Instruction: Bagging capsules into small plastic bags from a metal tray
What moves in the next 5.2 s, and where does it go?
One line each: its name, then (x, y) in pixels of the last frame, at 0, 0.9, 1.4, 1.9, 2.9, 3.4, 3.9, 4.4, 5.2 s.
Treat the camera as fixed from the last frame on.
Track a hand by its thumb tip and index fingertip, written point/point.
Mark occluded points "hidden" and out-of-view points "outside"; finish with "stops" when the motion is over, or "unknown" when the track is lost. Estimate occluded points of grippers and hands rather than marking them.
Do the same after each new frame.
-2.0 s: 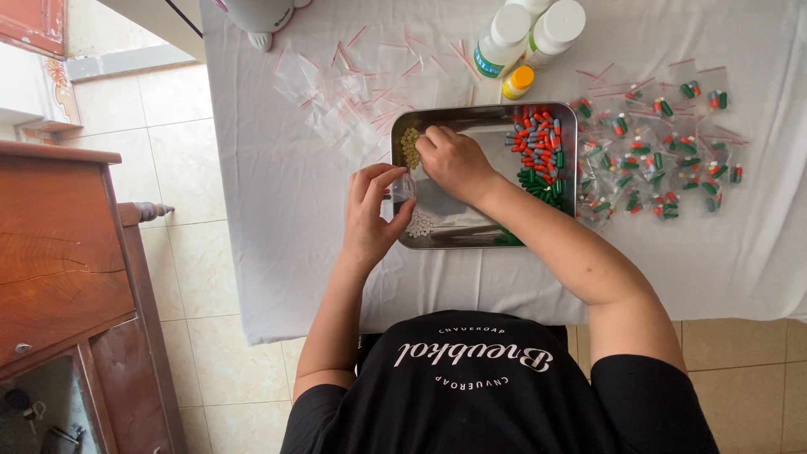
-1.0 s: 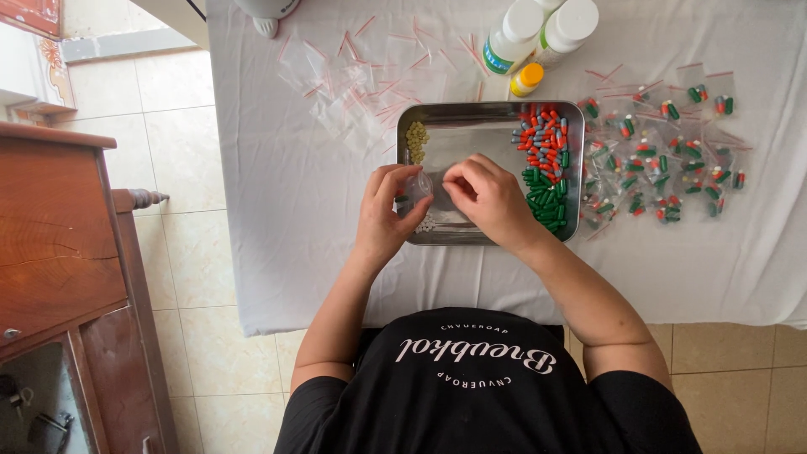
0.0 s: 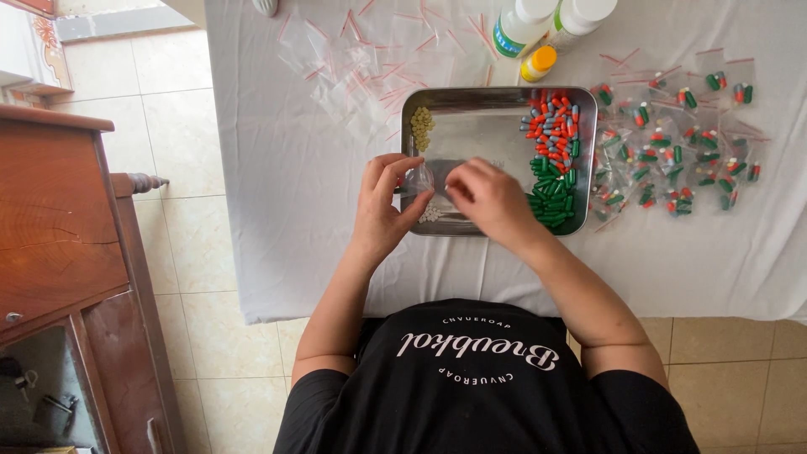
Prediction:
small clear zip bag: (417, 180) (455, 181) (468, 180) (479, 183) (496, 208) (498, 211) (496, 207) (501, 200) hidden
left hand: (432, 190)/(421, 160) (454, 201)/(449, 159) (468, 199)/(464, 153) (479, 192)/(480, 162) (502, 193)/(500, 189) (501, 197)/(497, 194) (498, 199)/(491, 196) (489, 195)/(482, 193) (391, 113)/(389, 98)
right hand: (451, 189)/(448, 183) (464, 179)/(464, 181) (474, 176)/(474, 178) (481, 184)/(484, 175) (505, 188)/(506, 196) (501, 193)/(502, 200) (500, 194)/(499, 196) (513, 190)/(514, 192) (686, 130)/(705, 114)

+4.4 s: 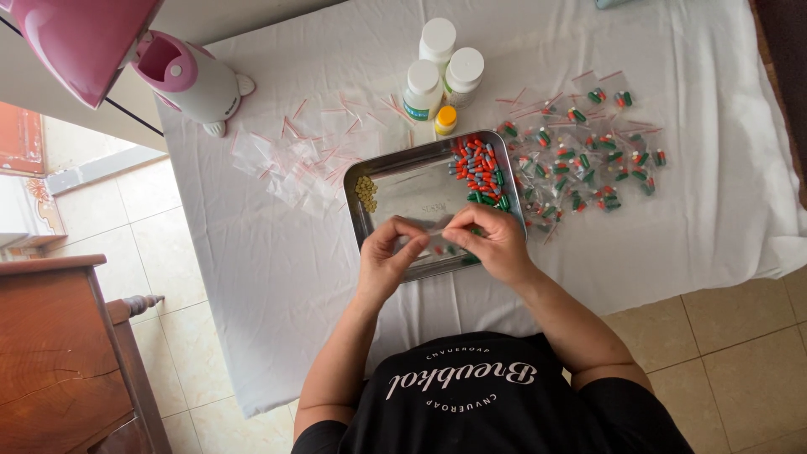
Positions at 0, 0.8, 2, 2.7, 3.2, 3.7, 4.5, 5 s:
small clear zip bag: hidden hidden (426, 221) (426, 231) (420, 230) stops
left hand: (428, 240)/(422, 240) (339, 190)/(334, 179) (414, 244)/(403, 214) (431, 229)/(425, 225) (423, 228)/(423, 223) (425, 228)/(423, 223) (413, 230)/(411, 236) (413, 241)/(406, 252)
right hand: (444, 231)/(445, 232) (579, 147)/(587, 132) (443, 228)/(438, 226) (437, 226)/(428, 218) (426, 232)/(421, 215) (432, 231)/(421, 213) (425, 229)/(422, 231) (426, 228)/(417, 223)

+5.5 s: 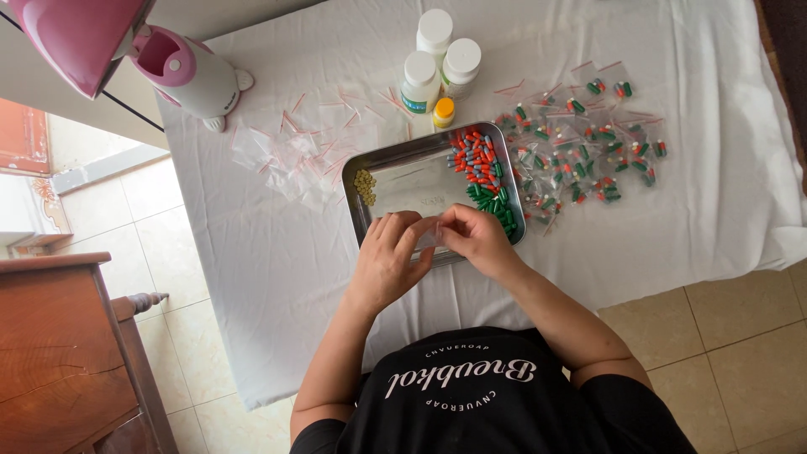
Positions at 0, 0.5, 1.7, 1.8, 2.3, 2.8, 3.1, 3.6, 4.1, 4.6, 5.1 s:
small clear zip bag: (429, 237) (432, 239) (431, 250) (433, 247) (409, 234) (413, 230) (419, 223) (420, 223) (409, 222) (404, 221) (361, 225)
left hand: (426, 244)/(433, 218) (442, 252)/(441, 227) (439, 254)/(444, 235) (443, 250)/(446, 233) (419, 238)/(415, 220) (423, 237)/(415, 213) (428, 229)/(420, 205) (430, 229)/(422, 204) (421, 229)/(410, 204) (417, 227)/(406, 203) (375, 230)/(355, 206)
right hand: (435, 231)/(436, 229) (435, 239)/(443, 239) (433, 263)/(432, 255) (439, 260)/(437, 256) (492, 199)/(485, 189) (478, 190)/(475, 185) (464, 198)/(460, 190) (461, 188)/(457, 183) (454, 163)/(455, 167) (417, 217)/(412, 209) (399, 192)/(392, 188)

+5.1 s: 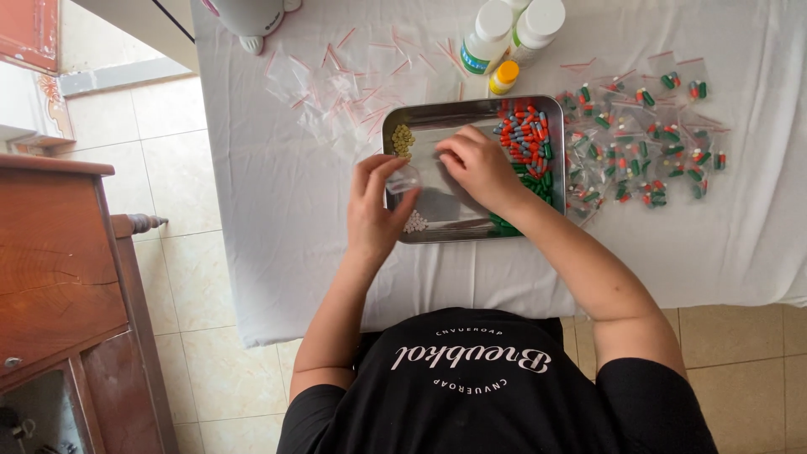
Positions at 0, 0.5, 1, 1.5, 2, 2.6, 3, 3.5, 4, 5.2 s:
small clear zip bag: (403, 180) (378, 187) (394, 189) (400, 190) (398, 193) (400, 193) (400, 193) (422, 203) (449, 202) (480, 205)
left hand: (417, 188)/(403, 158) (393, 191)/(377, 165) (407, 195)/(395, 170) (412, 198)/(401, 170) (410, 202)/(398, 173) (412, 202)/(399, 173) (415, 200)/(401, 171) (433, 209)/(425, 182) (449, 211)/(442, 183) (474, 191)/(475, 186)
right hand: (444, 154)/(438, 148) (415, 141)/(416, 138) (414, 184)/(413, 180) (438, 213)/(434, 207) (427, 225)/(428, 217) (427, 225)/(427, 215) (424, 224)/(424, 215) (440, 193)/(437, 186) (463, 196)/(463, 191) (484, 188)/(486, 190)

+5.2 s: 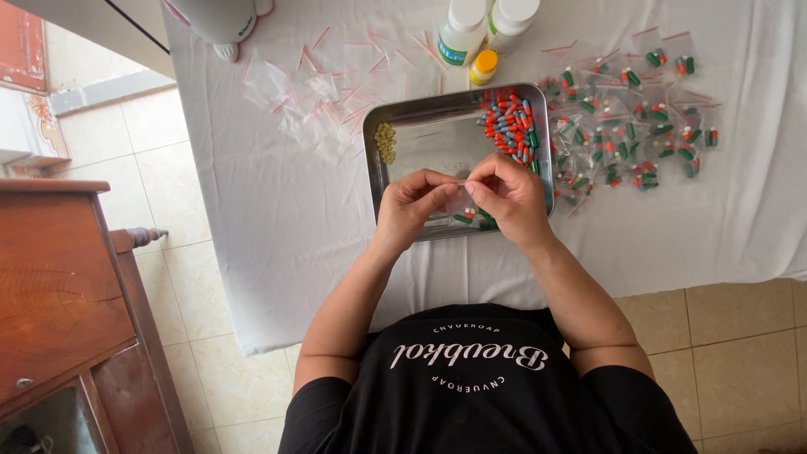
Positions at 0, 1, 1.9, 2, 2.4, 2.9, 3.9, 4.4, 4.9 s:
small clear zip bag: (464, 202) (624, 127) (686, 107) (684, 109) (668, 109) hidden hidden hidden hidden
small clear zip bag: hidden hidden hidden hidden hidden (333, 126) (442, 188) (468, 196) (460, 183)
left hand: (456, 188)/(458, 183) (342, 142)/(340, 144) (354, 132)/(340, 113) (356, 131)/(341, 115) (354, 133)/(345, 132) (320, 135)/(326, 142) (420, 181)/(421, 176) (457, 211)/(455, 206) (457, 188)/(457, 181)
right hand: (466, 185)/(468, 186) (647, 112)/(644, 113) (698, 85)/(720, 80) (690, 87)/(701, 68) (662, 89)/(664, 84) (645, 84)/(650, 70) (462, 203)/(464, 157) (482, 182)/(481, 167) (465, 191)/(466, 176)

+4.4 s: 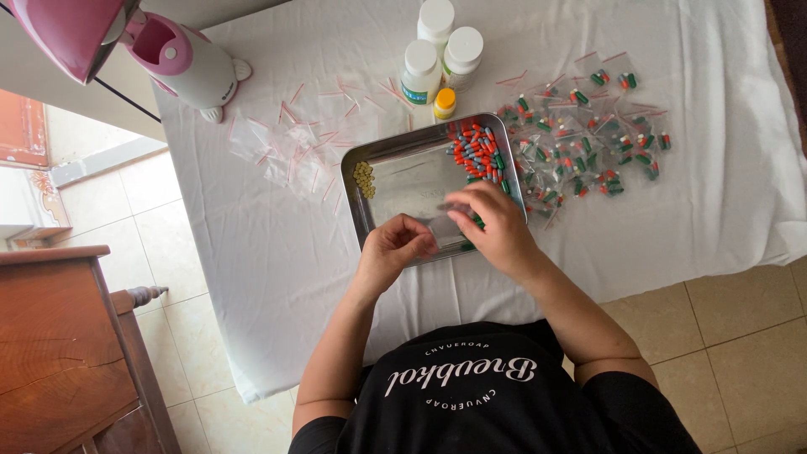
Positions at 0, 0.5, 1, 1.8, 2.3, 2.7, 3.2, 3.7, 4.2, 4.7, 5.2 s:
small clear zip bag: (440, 224) (430, 213) (428, 212) (415, 210) (425, 224) (428, 224) (436, 234) (439, 239) (409, 227) (411, 227) (424, 229)
left hand: (433, 239)/(431, 235) (429, 218)/(429, 212) (428, 215)/(426, 210) (413, 220)/(406, 230) (420, 225)/(416, 212) (436, 237)/(425, 201) (446, 244)/(444, 216) (449, 246)/(446, 227) (418, 232)/(411, 214) (421, 230)/(415, 210) (434, 236)/(428, 212)
right hand: (450, 210)/(447, 197) (434, 220)/(432, 206) (436, 218)/(430, 205) (422, 216)/(415, 206) (440, 222)/(440, 218) (446, 222)/(444, 216) (436, 225)/(446, 226) (434, 239)/(452, 237) (486, 188)/(487, 183) (477, 204)/(474, 196) (474, 203)/(476, 198)

